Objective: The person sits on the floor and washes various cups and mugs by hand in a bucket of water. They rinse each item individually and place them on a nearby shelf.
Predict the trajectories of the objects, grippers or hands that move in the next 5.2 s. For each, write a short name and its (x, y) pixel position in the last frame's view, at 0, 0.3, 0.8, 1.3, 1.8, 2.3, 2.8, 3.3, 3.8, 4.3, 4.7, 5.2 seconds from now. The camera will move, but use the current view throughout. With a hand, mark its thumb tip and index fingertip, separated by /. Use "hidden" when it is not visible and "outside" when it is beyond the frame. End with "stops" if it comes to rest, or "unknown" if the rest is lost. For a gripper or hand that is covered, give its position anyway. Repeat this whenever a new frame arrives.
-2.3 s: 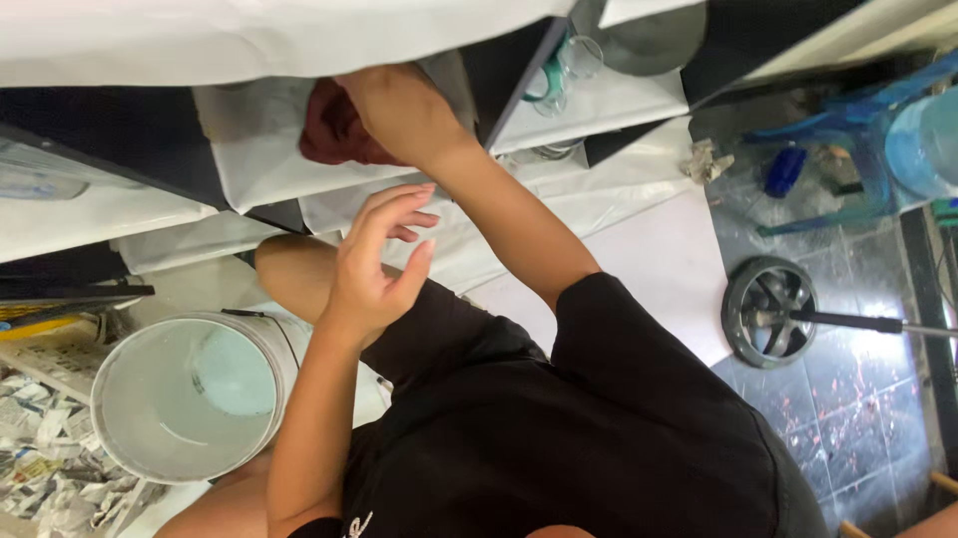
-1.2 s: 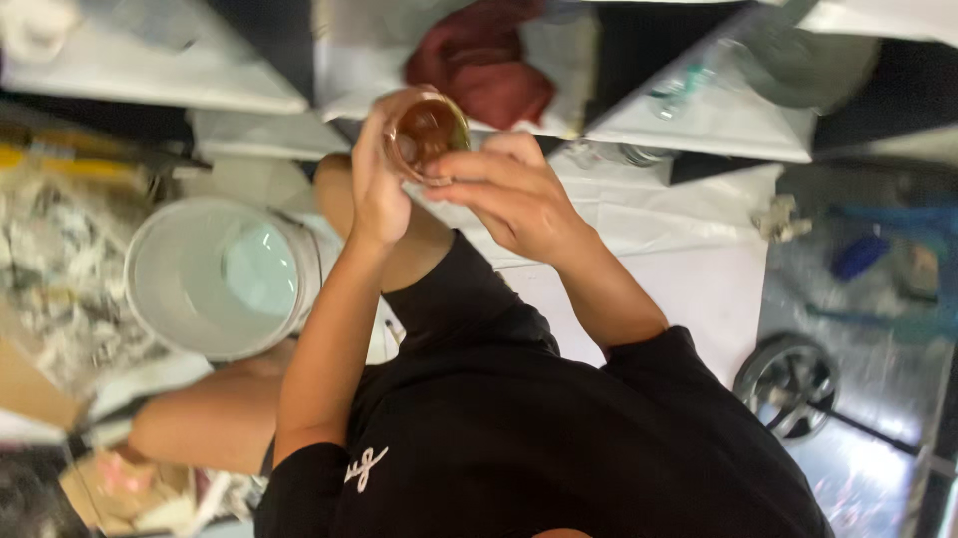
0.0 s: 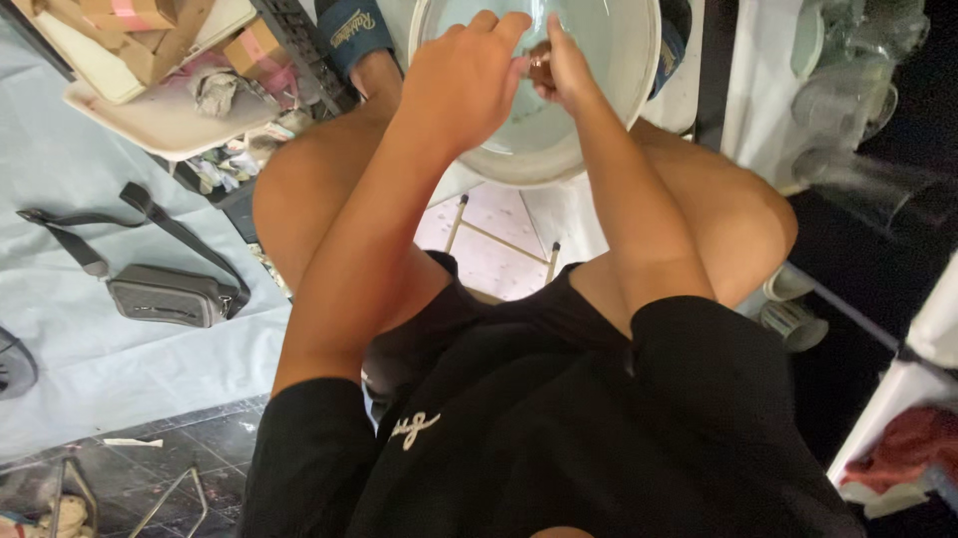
small brown ceramic cup: (539, 66) (533, 71) (570, 48) (564, 62) (497, 74) (514, 63) (495, 46) (497, 40) (500, 23) (489, 39) (490, 31) (541, 82)
left hand: (519, 68)/(518, 25) (510, 61)/(509, 15) (521, 65)/(525, 16) (538, 107)/(562, 23) (520, 99)/(487, 62) (542, 69)/(497, 59) (515, 29)/(492, 35) (524, 56)/(482, 35) (476, 0)/(517, 36) (516, 20)/(478, 24) (512, 56)/(478, 8) (548, 104)/(528, 70)
right hand: (546, 25)/(533, 55) (522, 61)/(526, 62) (559, 82)/(569, 18) (543, 85)/(568, 25) (589, 50)/(585, 6) (579, 106)/(554, 70) (570, 118)/(558, 70) (569, 125)/(557, 73) (565, 126)/(552, 69) (567, 123)/(555, 68) (565, 122)/(561, 62) (567, 111)/(567, 41)

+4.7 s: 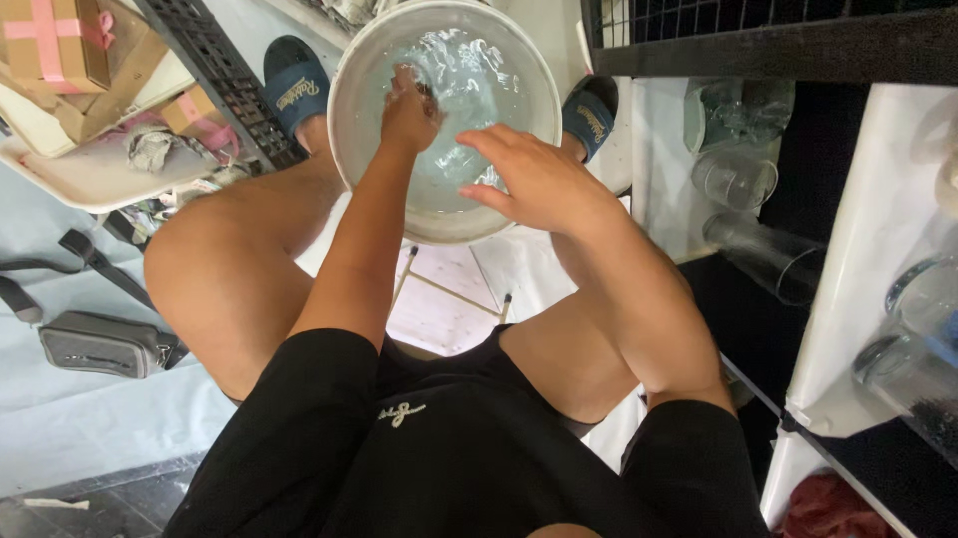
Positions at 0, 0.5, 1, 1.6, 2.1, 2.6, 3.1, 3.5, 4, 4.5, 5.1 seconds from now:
small brown ceramic cup: (421, 96) (462, 145) (421, 105) (415, 108) (452, 97) (425, 108) (452, 132) (459, 126) (469, 147) (464, 131) (464, 103)
left hand: (442, 118)/(408, 75) (469, 166)/(450, 134) (442, 114)/(407, 90) (424, 136)/(411, 96) (448, 125)/(456, 71) (436, 110)/(411, 94) (443, 102)/(453, 131) (441, 72)/(458, 126) (452, 102)/(472, 151) (473, 129)/(465, 106) (460, 188)/(472, 159)
right hand: (465, 191)/(460, 138) (465, 182)/(462, 122) (482, 180)/(480, 121) (489, 166)/(485, 104) (495, 173)/(494, 114) (496, 169)/(493, 113) (492, 167)/(487, 116) (481, 175)/(473, 103) (498, 150)/(469, 116) (510, 153)/(469, 107) (467, 131)/(463, 113)

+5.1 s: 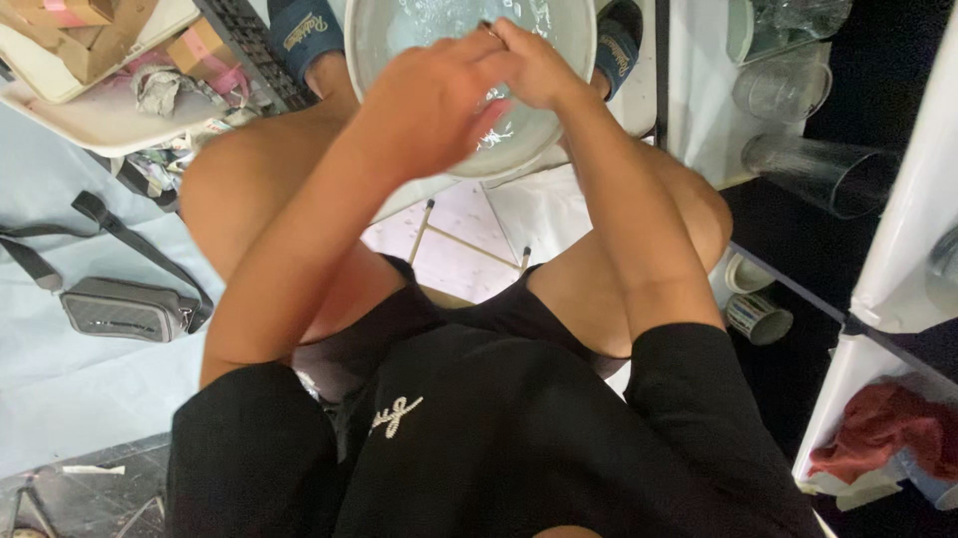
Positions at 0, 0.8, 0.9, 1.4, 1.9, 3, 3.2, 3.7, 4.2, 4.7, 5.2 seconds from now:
small brown ceramic cup: (488, 33) hidden hidden hidden (506, 19) (473, 60) (474, 73) (461, 97) (501, 40) (514, 38) (502, 28)
left hand: (493, 98)/(507, 62) (517, 75)/(509, 50) (517, 72)/(508, 50) (510, 66)/(498, 41) (462, 44)/outside (478, 89)/(455, 28) (475, 98)/(451, 50) (472, 92)/(441, 62) (514, 68)/(503, 11) (510, 62)/outside (507, 32)/outside
right hand: (490, 65)/(486, 45) (459, 83)/(452, 40) (460, 85)/(452, 38) (463, 79)/(466, 46) (506, 59)/(511, 40) (537, 96)/(530, 38) (536, 99)/(529, 44) (544, 86)/(537, 33) (545, 80)/(539, 25) (523, 102)/(506, 49) (527, 66)/(490, 20)

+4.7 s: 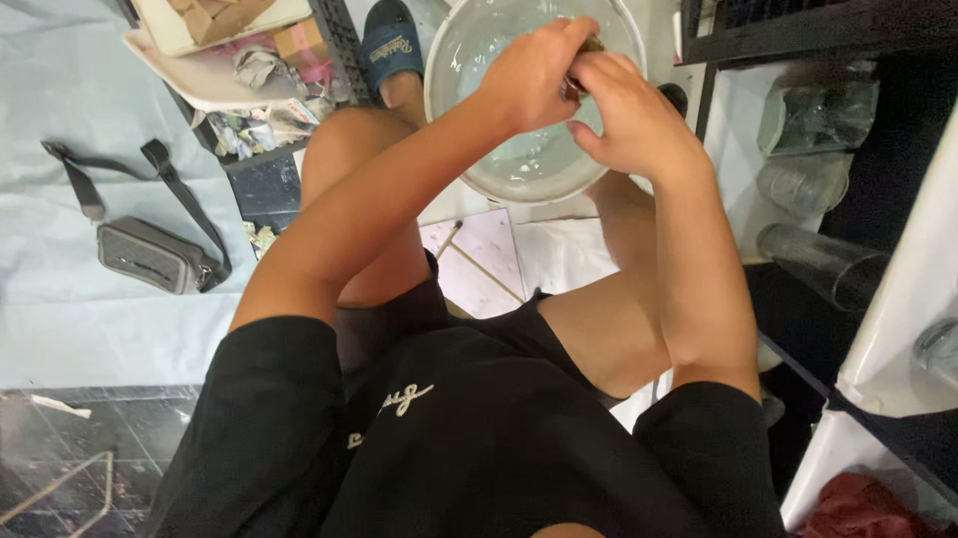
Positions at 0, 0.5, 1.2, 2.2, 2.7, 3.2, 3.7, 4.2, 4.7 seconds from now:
small brown ceramic cup: (578, 72) (571, 61) (537, 71) (516, 96) (573, 66) (578, 62) (518, 112) (533, 143) (540, 96)
left hand: (567, 93)/(587, 33) (571, 68)/(585, 25) (516, 101)/(518, 66) (525, 123)/(516, 74) (569, 101)/(573, 40) (564, 95)/(579, 38) (511, 146)/(506, 101) (539, 142)/(515, 114) (555, 122)/(521, 93)
right hand: (575, 126)/(572, 77) (587, 95)/(568, 48) (579, 112)/(576, 62) (568, 117)/(570, 71) (594, 110)/(570, 69) (589, 108)/(572, 87) (581, 111)/(576, 73) (580, 119)/(580, 68) (577, 119)/(594, 40)

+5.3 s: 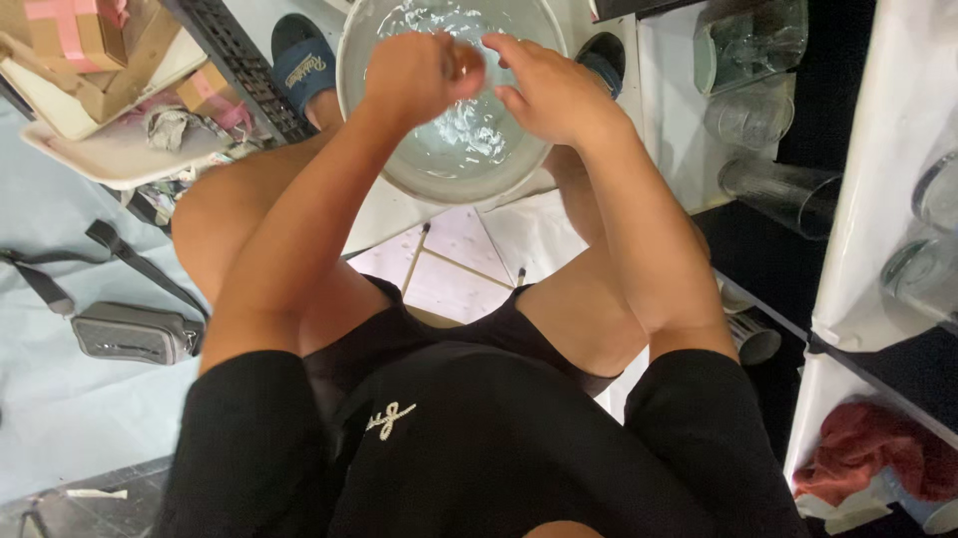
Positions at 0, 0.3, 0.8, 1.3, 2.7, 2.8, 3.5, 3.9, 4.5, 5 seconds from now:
small brown ceramic cup: (464, 64) (444, 56) (411, 48) (654, 341) hidden hidden hidden hidden hidden hidden
blue patterned cup with white interior: (912, 505) (912, 505) (912, 505) (912, 505) hidden hidden (811, 532) (714, 483) (539, 217) (504, 54)
left hand: (469, 96)/(442, 88) (457, 85)/(431, 50) (437, 43)/(406, 31) (635, 306)/(664, 268) (698, 429)/(731, 428) (713, 438)/(755, 437) (729, 369)/(779, 361) (746, 414)/(736, 404) (524, 244)/(525, 160) (507, 45)/outside
right hand: (503, 95)/(491, 40) (490, 96)/(496, 42) (481, 176)/(500, 121) (640, 398)/(669, 402) (785, 303)/(799, 292) (794, 305)/(804, 298) (764, 528)/(789, 523) (662, 493)/(695, 484) (576, 183)/(561, 133) (521, 57)/(525, 15)

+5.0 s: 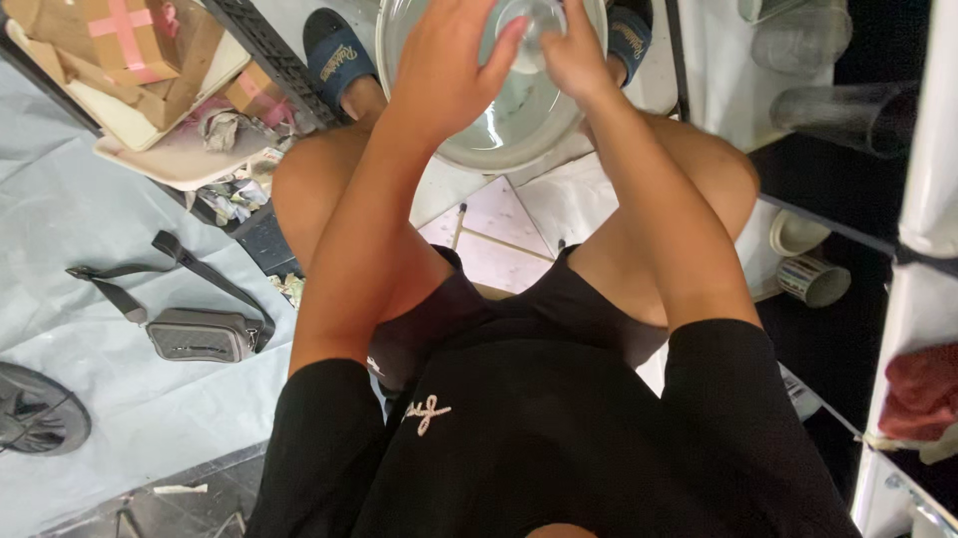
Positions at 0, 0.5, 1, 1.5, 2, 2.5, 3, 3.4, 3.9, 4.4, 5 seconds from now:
blue patterned cup with white interior: (527, 33) (508, 40) (505, 69) (498, 36) (490, 20) (491, 23) (492, 28) (491, 31) (489, 33) (493, 32) (484, 48)
left hand: (523, 32)/outside (489, 60)/(479, 6) (484, 67)/(469, 7) (491, 83)/outside (492, 67)/outside (484, 75)/outside (486, 77)/outside (482, 79)/outside (486, 75)/(461, 8) (485, 79)/(461, 15) (481, 92)/(462, 14)
right hand: (545, 33)/outside (528, 66)/(535, 18) (514, 67)/(509, 46) (511, 28)/(511, 12) (503, 17)/outside (512, 90)/(470, 38) (511, 83)/(470, 48) (517, 71)/(485, 46) (521, 72)/(485, 46) (518, 77)/(481, 66) (553, 43)/(524, 14)

